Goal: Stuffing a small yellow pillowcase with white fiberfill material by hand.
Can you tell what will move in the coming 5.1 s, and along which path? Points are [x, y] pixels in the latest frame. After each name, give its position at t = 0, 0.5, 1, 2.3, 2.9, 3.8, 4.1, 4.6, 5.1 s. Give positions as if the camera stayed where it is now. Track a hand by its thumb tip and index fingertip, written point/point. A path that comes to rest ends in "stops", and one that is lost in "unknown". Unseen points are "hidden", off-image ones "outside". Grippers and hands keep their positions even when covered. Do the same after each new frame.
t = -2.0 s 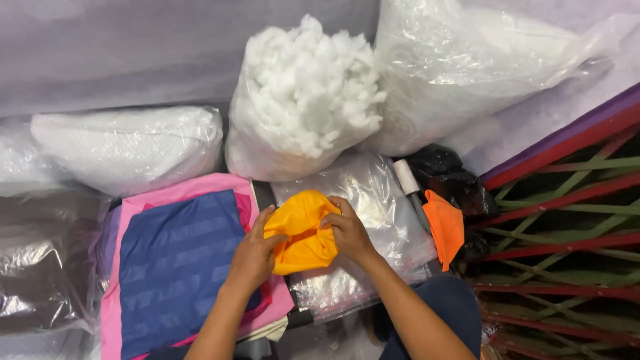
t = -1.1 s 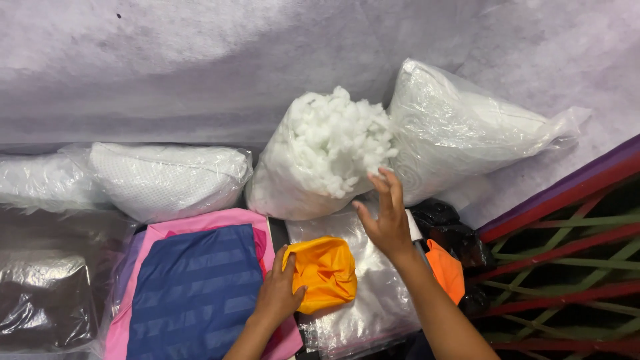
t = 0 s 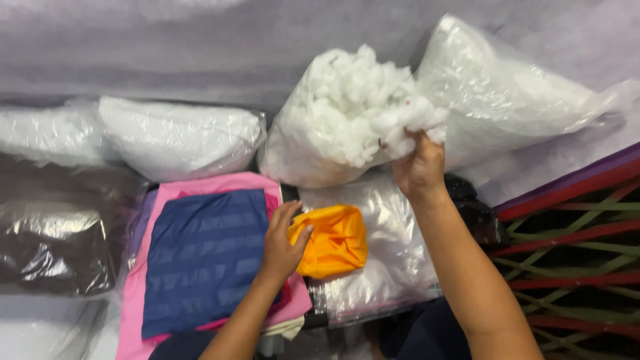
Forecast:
small yellow pillowcase: [330, 241] [320, 223] [318, 234] [317, 241] [319, 243] [325, 246] [322, 246] [317, 240] [321, 246]
white fiberfill tuft: [410, 122] [316, 236] [329, 235] [312, 241] [316, 241] [317, 244] [317, 244] hidden hidden
white fiberfill tuft: hidden hidden hidden hidden hidden [373, 76] [401, 142] [334, 233] hidden
left hand: [311, 226]/[302, 203] [302, 233]/[308, 225] [311, 250]/[317, 234] [290, 242]/[283, 228] [289, 239]/[286, 227] [294, 242]/[291, 219] [293, 247]/[278, 224] [291, 246]/[283, 229] [285, 249]/[284, 238]
right hand: [407, 127]/[413, 111] [326, 240]/[324, 227] [343, 229]/[342, 223] [327, 241]/[318, 236] [312, 255]/[303, 243] [373, 75]/[372, 65] [396, 134]/[401, 130] [345, 234]/[345, 222] [309, 261]/[304, 257]

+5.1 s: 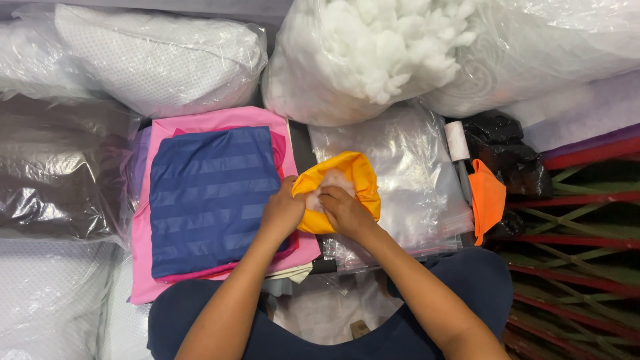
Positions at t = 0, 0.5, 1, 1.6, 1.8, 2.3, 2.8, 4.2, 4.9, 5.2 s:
small yellow pillowcase: [338, 192] [339, 194] [340, 198] [348, 200] [350, 200] [339, 196] [339, 205] stops
white fiberfill tuft: hidden hidden hidden [449, 40] [477, 48] [353, 184] hidden hidden hidden hidden
left hand: [298, 194]/[298, 181] [341, 239]/[342, 196] [323, 231]/[329, 198] [341, 228]/[339, 195] [340, 214]/[337, 187] [317, 191]/[310, 172] [315, 200]/[323, 192] [306, 182]/[308, 176] [352, 258]/[352, 202] [333, 231]/[343, 204]
right hand: [325, 206]/[319, 203] [378, 185]/[375, 180] [381, 182]/[387, 184] [445, 52]/[449, 33] [478, 47]/[487, 27] [365, 198]/[364, 167] [364, 186]/[358, 179] [346, 217]/[336, 200] [382, 203]/[384, 184] [387, 204]/[390, 191]

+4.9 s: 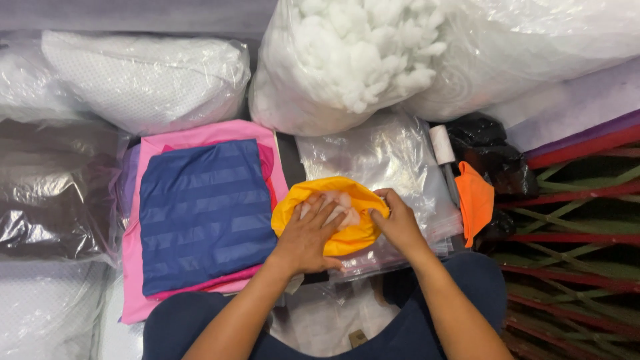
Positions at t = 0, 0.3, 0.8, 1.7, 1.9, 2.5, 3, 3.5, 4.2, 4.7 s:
white fiberfill tuft: hidden hidden hidden [402, 59] [405, 95] [322, 214] hidden hidden hidden hidden
left hand: [345, 270]/[343, 214] [325, 244]/[334, 217] [311, 225]/[306, 190] [310, 218]/[309, 187] [304, 211]/[298, 183] [294, 201]/[293, 197] [290, 200]/[291, 197] [319, 231]/[319, 210] [318, 218]/[320, 201] [310, 217]/[315, 200]
right hand: [373, 213]/[373, 195] [378, 214]/[380, 201] [358, 109]/[388, 67] [387, 64]/[397, 44] [401, 76]/[420, 62] [329, 224]/[326, 205] [311, 233]/[311, 228] [345, 200]/[344, 187] [338, 18]/outside outside

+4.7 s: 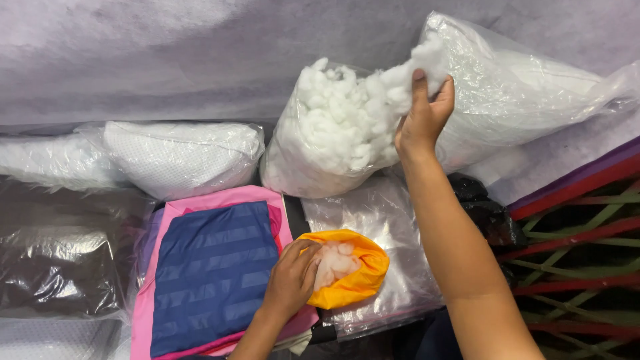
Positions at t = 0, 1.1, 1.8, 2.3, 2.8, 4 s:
small yellow pillowcase: [342, 268] [334, 260] [331, 259] [329, 259] [335, 257] [328, 257]
white fiberfill tuft: [422, 68] [334, 254] hidden hidden hidden hidden
left hand: [316, 264]/[321, 248] [320, 267]/[331, 236] [345, 276]/[351, 247] [349, 282]/[346, 262] [308, 249]/[285, 228] [293, 264]/[292, 252]
right hand: [419, 72]/[425, 74] [356, 263]/[350, 251] [369, 253]/[381, 233] [369, 254]/[372, 247] [376, 251]/[380, 242] [313, 273]/[306, 262]

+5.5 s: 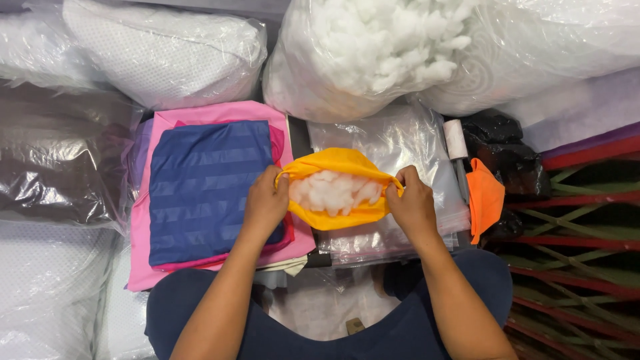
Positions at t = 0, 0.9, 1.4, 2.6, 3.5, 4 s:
left hand: [285, 177]/[286, 179] [280, 175]/[275, 177] [348, 230]/[355, 186] [314, 217]/[320, 208] [326, 224]/[326, 210] [287, 183]/[288, 175]
right hand: [392, 186]/[398, 184] [338, 190]/[345, 172] [379, 186]/[377, 177] [389, 175]/[394, 166] outside [456, 7]/[467, 3]

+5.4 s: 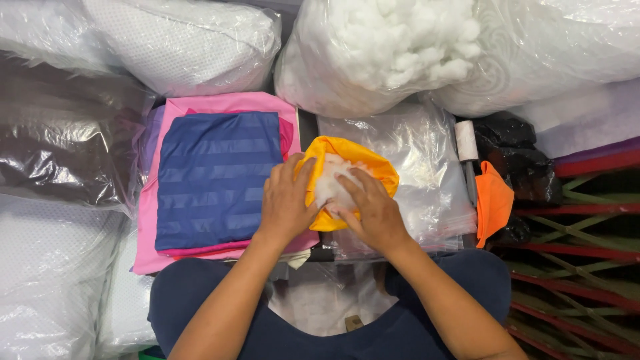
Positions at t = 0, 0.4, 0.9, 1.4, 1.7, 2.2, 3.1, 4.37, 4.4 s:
small yellow pillowcase: [346, 182] [339, 184] [336, 181] [326, 181] [326, 188] [334, 184] [328, 185] [333, 192] [334, 191]
left hand: [322, 198]/[314, 159] [294, 200]/[290, 176] [304, 207]/[292, 169] [348, 227]/[358, 196] [348, 213]/[346, 194] [306, 196]/[282, 168] [288, 183]/[287, 175] [286, 181]/[282, 168] [286, 180]/[282, 167]
right hand: [336, 208]/[338, 175] [338, 206]/[332, 182] [349, 199]/[341, 186] [371, 193]/[375, 193] [362, 207]/[365, 205] [338, 207]/[329, 195] [366, 176]/[373, 171] [435, 75]/[447, 47] [440, 71]/[443, 54]

